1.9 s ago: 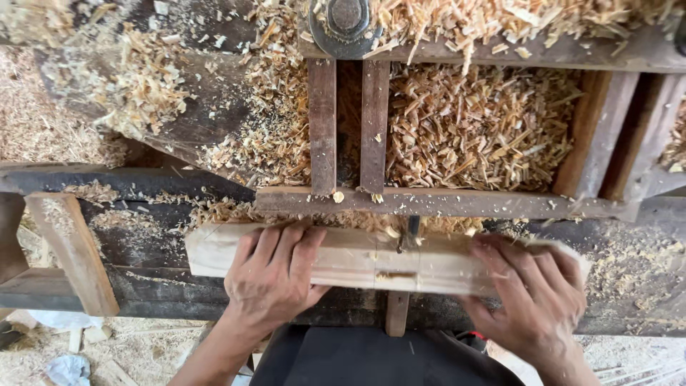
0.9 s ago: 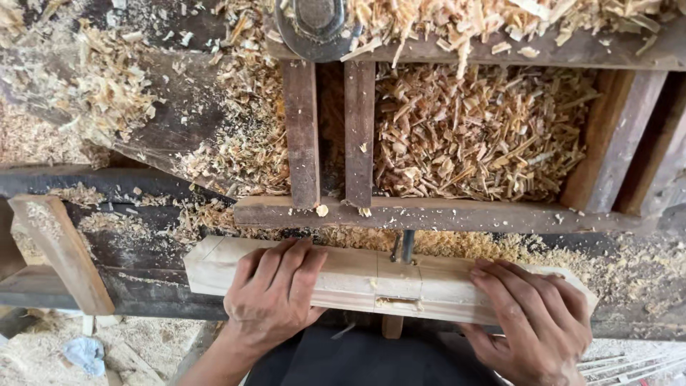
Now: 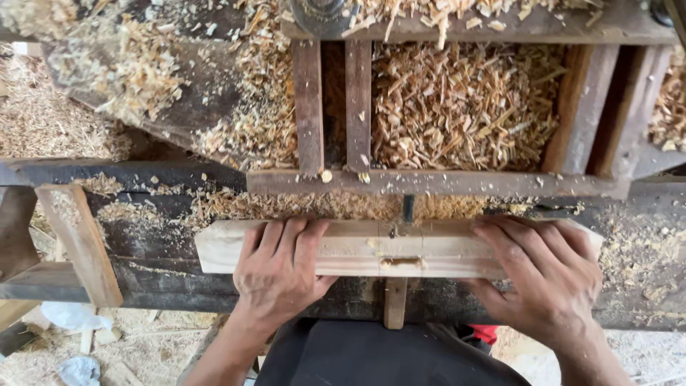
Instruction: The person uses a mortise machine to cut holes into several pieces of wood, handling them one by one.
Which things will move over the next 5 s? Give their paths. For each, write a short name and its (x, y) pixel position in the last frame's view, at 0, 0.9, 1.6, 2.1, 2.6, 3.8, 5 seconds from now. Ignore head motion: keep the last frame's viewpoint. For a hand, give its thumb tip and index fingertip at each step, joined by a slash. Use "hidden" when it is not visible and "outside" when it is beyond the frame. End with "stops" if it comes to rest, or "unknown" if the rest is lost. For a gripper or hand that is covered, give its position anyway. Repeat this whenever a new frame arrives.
pale wooden beam with mortise slots: (394, 249) (401, 268) (407, 255) (409, 274) (414, 271) (415, 250) (430, 268)
left hand: (340, 261)/(316, 219) (329, 261)/(325, 231) (339, 257)/(327, 220) (348, 289)/(337, 243) (339, 279)/(336, 241) (363, 262)/(331, 223) (362, 276)/(344, 238)
right hand: (471, 264)/(485, 225) (471, 290)/(488, 255) (493, 272)/(497, 240) (490, 288)/(497, 251) (495, 287)/(501, 255) (500, 258)/(505, 222) (508, 284)/(517, 247)

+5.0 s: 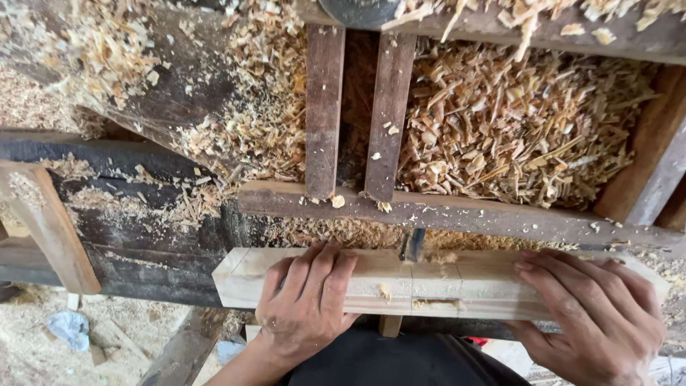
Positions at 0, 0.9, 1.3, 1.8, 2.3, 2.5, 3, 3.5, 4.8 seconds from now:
pale wooden beam with mortise slots: (434, 283) (434, 262) (405, 274) (390, 270) (389, 261) (382, 252) (417, 271) (399, 263) (428, 225)
left hand: (361, 287)/(345, 246) (367, 274)/(340, 233) (351, 282)/(319, 238) (336, 256)/(318, 224) (319, 240)/(311, 213) (309, 234)/(311, 203) (352, 270)/(344, 224) (331, 273)/(318, 224) (378, 274)/(346, 220)
right hand: (513, 304)/(530, 268) (517, 276)/(536, 240) (486, 291)/(502, 257) (468, 296)/(496, 267) (480, 287)/(495, 251) (454, 291)/(491, 263) (502, 309)/(525, 273) (489, 287)/(500, 252) (500, 230)/(518, 187)

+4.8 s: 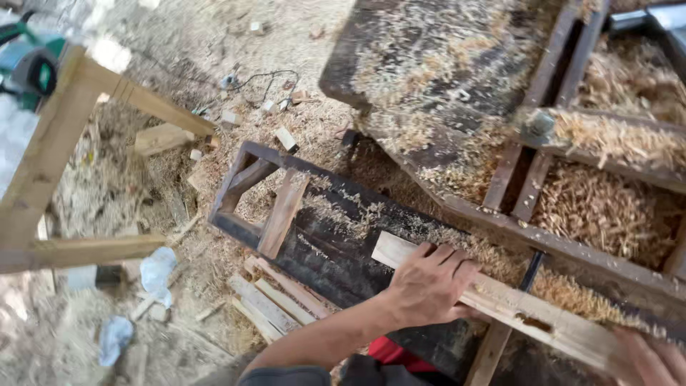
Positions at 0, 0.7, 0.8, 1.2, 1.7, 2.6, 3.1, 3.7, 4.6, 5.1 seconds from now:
pale wooden beam with mortise slots: (520, 310) outside outside outside outside (673, 379) outside outside outside outside
left hand: (477, 321)/(465, 268) (417, 344)/(421, 300) (429, 355)/(435, 308) (483, 373)/(464, 306) (460, 314)/(469, 313) (456, 302)/(473, 306) (459, 289)/(473, 293) (468, 302)/(481, 307) (460, 300)/(472, 302) (465, 301)/(480, 305)
right hand: (586, 354)/(603, 314) outside outside outside/(571, 374) (538, 378)/(567, 351) (550, 372)/(576, 348) (547, 363)/(580, 334) outside/(579, 354) (555, 374)/(589, 348) outside/(580, 352)

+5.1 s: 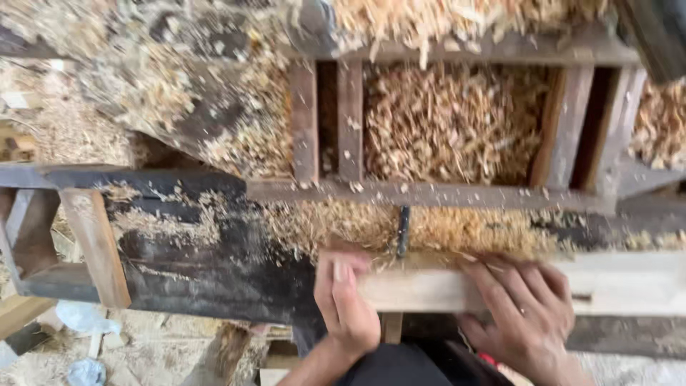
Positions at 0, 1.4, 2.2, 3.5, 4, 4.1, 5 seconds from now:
pale wooden beam with mortise slots: (571, 283) (577, 266) (576, 267) (577, 278) (583, 263) (582, 264) (592, 263)
left hand: (339, 270)/(359, 263) (353, 260)/(354, 247) (357, 272)/(375, 270) (393, 315)/(365, 268) (401, 305)/(375, 259) (401, 304)/(376, 258) (400, 297)/(381, 257)
right hand: (474, 297)/(469, 257) (473, 281)/(482, 245) (475, 289)/(484, 261) (477, 301)/(485, 266) (488, 292)/(497, 260) (492, 294)/(497, 261) (482, 287)/(496, 256)

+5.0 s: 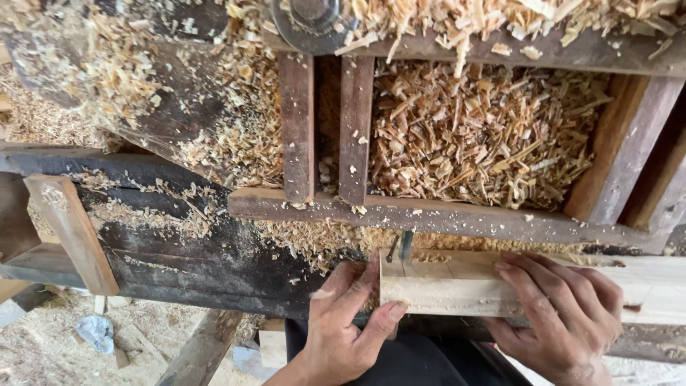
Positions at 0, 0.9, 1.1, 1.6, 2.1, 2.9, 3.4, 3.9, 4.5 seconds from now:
pale wooden beam with mortise slots: (616, 287) (615, 289) (616, 286) (613, 284) (619, 276) (600, 329) (580, 344) (573, 341) (572, 344)
left hand: (401, 305)/(382, 260) (397, 301)/(382, 255) (397, 305)/(377, 259) (397, 304)/(380, 257) (398, 301)/(379, 255) (388, 299)/(374, 253) (375, 292)/(369, 248) (369, 289)/(363, 242) (372, 291)/(367, 248)
right hand: (487, 294)/(506, 264) (488, 295)/(508, 265) (496, 289)/(505, 263) (492, 287)/(507, 261) (489, 290)/(509, 253) (469, 304)/(492, 272) (460, 307)/(485, 278) (450, 304)/(480, 280) (454, 310)/(481, 281)

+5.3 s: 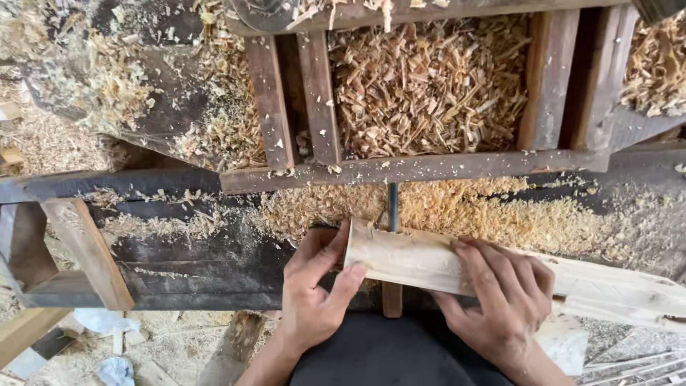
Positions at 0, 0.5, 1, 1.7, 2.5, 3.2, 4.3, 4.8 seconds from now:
pale wooden beam with mortise slots: (552, 284) (553, 274) (550, 279) (554, 274) (539, 299) (537, 277) (560, 251) (581, 234)
left hand: (359, 257)/(349, 218) (357, 257)/(346, 216) (353, 266)/(345, 227) (355, 252)/(345, 212) (368, 258)/(345, 205) (360, 254)/(339, 206) (388, 258)/(360, 208) (405, 269)/(364, 212)
right hand: (442, 275)/(463, 238) (443, 268)/(468, 236) (438, 274)/(457, 241) (438, 267)/(464, 235) (428, 277)/(454, 242) (430, 269)/(454, 237) (457, 262)/(479, 228) (473, 264)/(483, 223)

